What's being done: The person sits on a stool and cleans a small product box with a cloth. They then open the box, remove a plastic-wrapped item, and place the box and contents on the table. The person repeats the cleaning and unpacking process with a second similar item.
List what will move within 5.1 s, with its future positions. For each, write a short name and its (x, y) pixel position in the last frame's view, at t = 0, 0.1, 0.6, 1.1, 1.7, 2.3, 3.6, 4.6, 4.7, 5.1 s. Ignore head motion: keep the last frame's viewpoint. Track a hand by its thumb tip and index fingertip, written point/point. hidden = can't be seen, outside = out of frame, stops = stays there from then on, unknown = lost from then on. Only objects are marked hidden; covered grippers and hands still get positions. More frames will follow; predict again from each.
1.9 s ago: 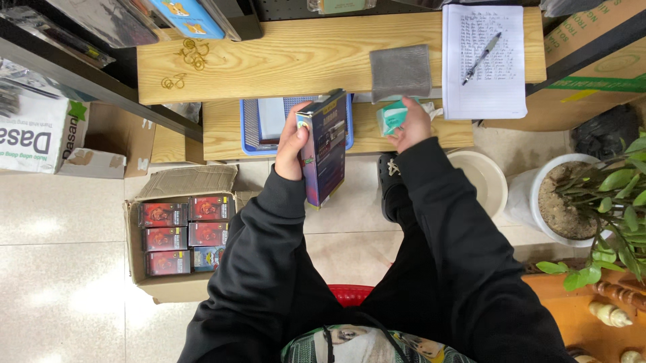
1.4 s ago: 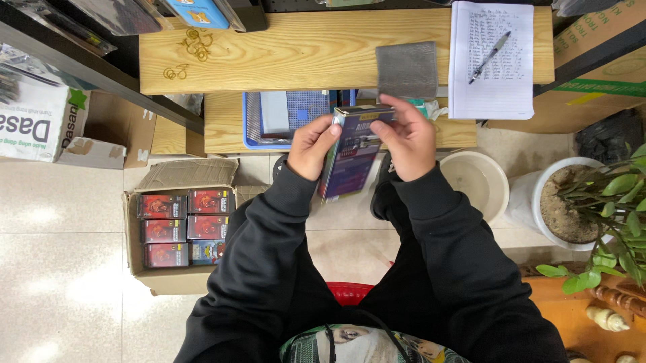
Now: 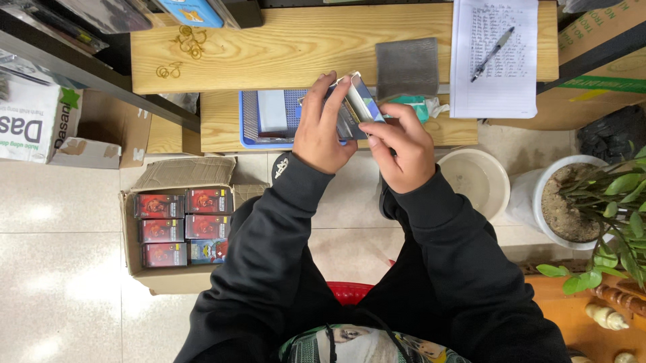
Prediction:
blue and purple screen protector box: (348, 109) (350, 109) (343, 118) (335, 112) (328, 119) (335, 132) (295, 64) (291, 48) stops
black and red glass screen protector: hidden hidden hidden hidden hidden hidden (388, 102) (377, 111) stops
translucent white sleeve: hidden hidden hidden hidden hidden hidden (388, 102) (377, 111) stops
left hand: (349, 135)/(347, 79) (353, 134)/(342, 80) (364, 137)/(311, 111) (339, 138)/(356, 94) (341, 141)/(367, 99) (346, 154)/(380, 114) (316, 85)/(290, 65) (320, 92)/(285, 64) (321, 92)/(284, 64) (322, 87)/(288, 59)
right hand: (374, 136)/(367, 124) (368, 140)/(369, 122) (351, 163)/(366, 153) (374, 138)/(367, 124) (374, 133)/(369, 133) (381, 143)/(379, 137) (439, 90)/(434, 96) (423, 93)/(419, 99) stops

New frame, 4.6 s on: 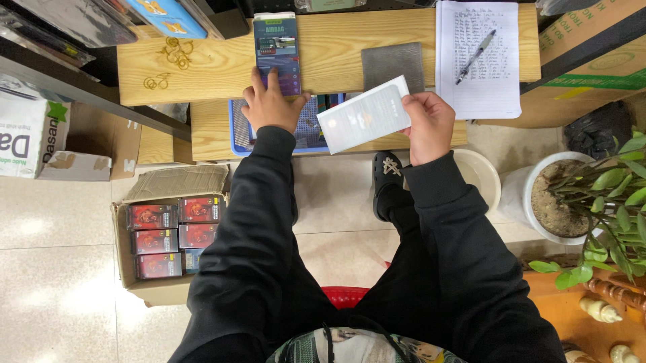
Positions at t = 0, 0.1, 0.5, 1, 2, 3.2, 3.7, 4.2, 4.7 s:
black and red glass screen protector: (364, 115) (364, 115) (364, 115) (353, 94) (392, 69) (379, 71) (374, 72) (360, 80) (332, 129)
translucent white sleeve: (364, 115) (364, 115) (364, 115) (353, 94) (392, 69) (379, 71) (374, 72) (360, 80) (332, 129)
left hand: (308, 97)/(272, 71) (309, 98)/(272, 71) (309, 93)/(275, 66) (342, 110)/(342, 106) (332, 99)/(330, 98) (278, 93)/(276, 103) (282, 94)/(280, 103) (282, 96)/(278, 93) (295, 106)/(347, 97)
right hand: (408, 97)/(404, 103) (408, 98)/(403, 104) (408, 97)/(404, 102) (377, 101)/(376, 97) (397, 98)/(393, 104) (389, 100)/(384, 104) (385, 101)/(382, 107) (376, 111)/(372, 115) (338, 163)/(335, 172)

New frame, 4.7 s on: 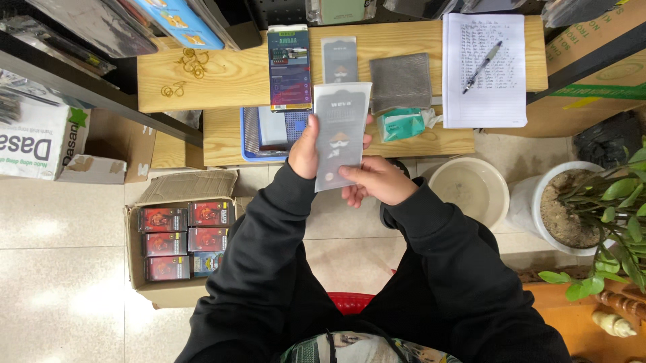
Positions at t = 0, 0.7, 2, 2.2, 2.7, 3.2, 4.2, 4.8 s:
black and red glass screen protector: (340, 136) (340, 119) (416, 138) (399, 149) (379, 174) (363, 157) (330, 137) (346, 147)
translucent white sleeve: (340, 136) (341, 139) (382, 207) (376, 213) (361, 226) (337, 171) (306, 141) (322, 157)
left hand: (305, 113)/(355, 105) (306, 116)/(357, 108) (366, 155)/(422, 164) (359, 149)/(412, 151) (349, 142)/(400, 143) (337, 131)/(379, 127) (301, 114)/(337, 104) (321, 119)/(360, 116)
right hand: (346, 169)/(342, 178) (352, 175)/(348, 176) (472, 92)/(431, 77) (449, 99)/(411, 88) (413, 119)/(383, 117) (389, 140)/(382, 100) (338, 191)/(323, 160) (362, 173)/(358, 126)

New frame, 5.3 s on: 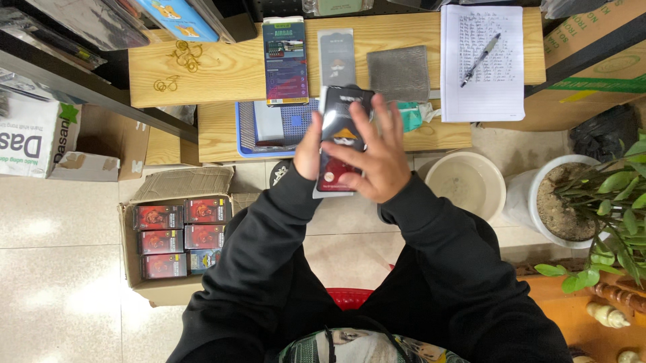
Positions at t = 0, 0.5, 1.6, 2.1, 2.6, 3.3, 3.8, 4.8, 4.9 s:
black and red glass screen protector: (343, 138) (364, 160) (361, 155) (358, 155) (348, 144) (327, 128) (298, 115) stops
translucent white sleeve: (319, 190) (340, 167) (342, 141) (347, 128) (326, 111) (297, 94) (298, 171) (313, 162) (311, 160)
left hand: (314, 112)/(350, 108) (345, 132)/(381, 136) (340, 127)/(372, 132) (344, 132)/(371, 136) (321, 120)/(362, 122) (294, 102)/(343, 91) (257, 94)/(303, 73) (263, 101)/(278, 73) (258, 99)/(276, 72)
right hand: (339, 177)/(326, 143) (391, 140)/(381, 98) (368, 155)/(355, 115) (364, 150)/(358, 107) (377, 132)/(380, 89) (360, 160)/(354, 112) (350, 184)/(336, 149) (340, 187)/(329, 151) (345, 183)/(335, 146)

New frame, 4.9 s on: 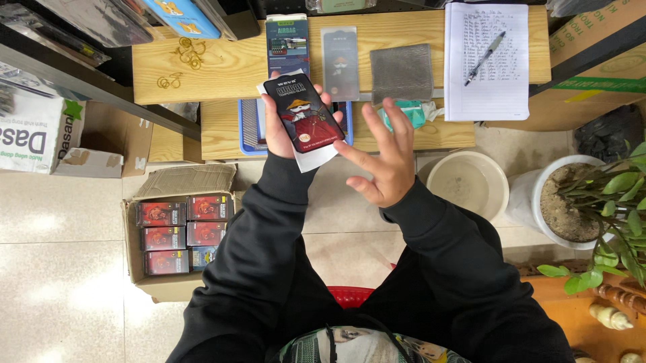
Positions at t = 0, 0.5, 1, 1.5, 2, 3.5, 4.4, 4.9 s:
black and red glass screen protector: (303, 113) (302, 113) (314, 116) (321, 117) (359, 150) (389, 144) (376, 133) (357, 143)
translucent white sleeve: (313, 158) (314, 158) (307, 146) (307, 131) (345, 145) (340, 125) (351, 130) (330, 121)
left hand: (260, 97)/(278, 69) (258, 97)/(279, 69) (276, 98)/(283, 71) (303, 99)/(289, 66) (346, 127)/(352, 91) (352, 126)/(345, 91) (367, 145)/(357, 100) (332, 124)/(371, 114)
right hand: (346, 181)/(336, 143) (350, 181)/(343, 140) (341, 195)/(330, 157) (343, 195)/(330, 164) (373, 159)/(352, 133) (432, 107)/(386, 84) (400, 111)/(398, 79) (399, 118)/(392, 89)

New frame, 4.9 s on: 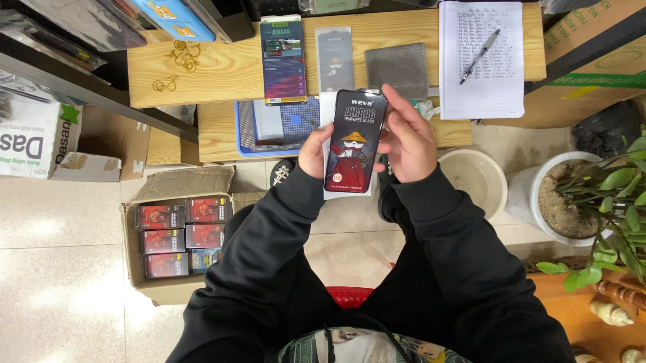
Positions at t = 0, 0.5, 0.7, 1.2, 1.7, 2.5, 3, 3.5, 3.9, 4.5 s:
black and red glass screen protector: (354, 142) (358, 147) (358, 147) (359, 148) (358, 146) (332, 128) (338, 132) (355, 149) (352, 145) (362, 154)
translucent white sleeve: (327, 121) (326, 121) (326, 121) (326, 120) (326, 119) (337, 178) (325, 185) (339, 202) (337, 197) (343, 123)
left hand: (328, 123)/(368, 113) (328, 129)/(371, 121) (328, 130)/(372, 122) (328, 129)/(372, 123) (329, 127)/(371, 119) (307, 109)/(344, 101) (316, 111)/(342, 107) (338, 121)/(373, 126) (332, 118)/(364, 125) (342, 127)/(379, 128)
right hand: (395, 117)/(388, 89) (394, 125)/(391, 94) (395, 126)/(392, 97) (394, 127)/(389, 98) (392, 123)/(387, 95) (356, 145)/(351, 115) (333, 188)/(318, 156) (382, 126)/(374, 89) (351, 152)/(345, 111) (411, 123)/(381, 87)

